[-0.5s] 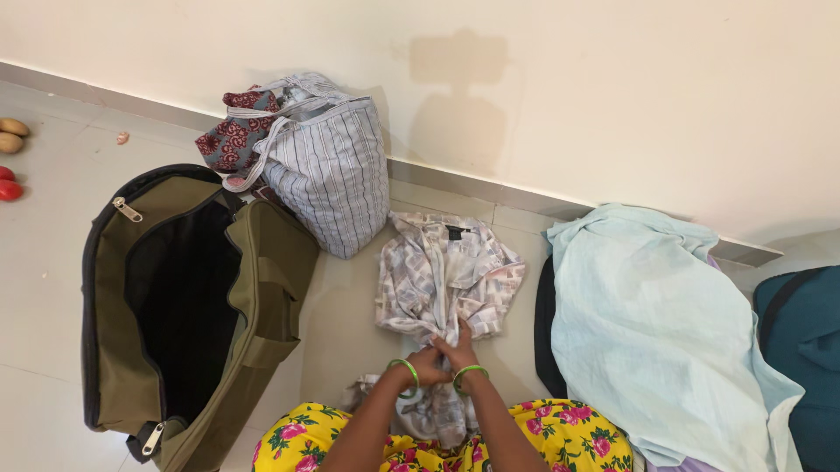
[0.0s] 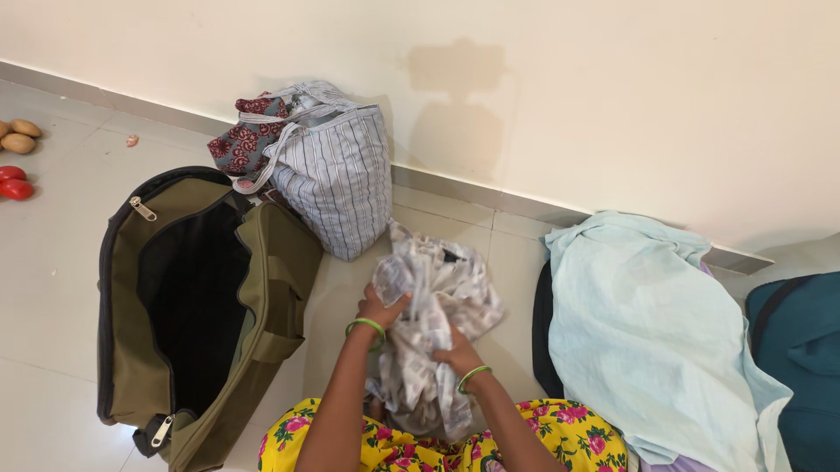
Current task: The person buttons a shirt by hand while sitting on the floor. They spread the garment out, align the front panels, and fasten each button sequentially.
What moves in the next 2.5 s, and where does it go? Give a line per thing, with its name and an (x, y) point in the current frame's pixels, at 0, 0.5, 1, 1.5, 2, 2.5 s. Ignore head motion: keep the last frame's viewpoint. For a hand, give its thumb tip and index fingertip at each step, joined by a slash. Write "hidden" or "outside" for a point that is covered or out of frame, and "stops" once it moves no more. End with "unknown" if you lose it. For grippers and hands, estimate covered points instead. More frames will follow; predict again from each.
white and grey patterned shirt: (430, 321) (417, 342) (419, 345) (411, 275) (224, 201) (177, 285)
left hand: (410, 299)/(367, 283) (408, 371)/(387, 317) (398, 341)/(392, 326) (394, 243)/(383, 213) (106, 127)/outside (130, 190)/(49, 134)
right hand: (434, 358)/(434, 322) (400, 420)/(389, 380) (406, 389)/(401, 366) (403, 370)/(436, 313) (272, 464)/(252, 416) (237, 467)/(239, 383)

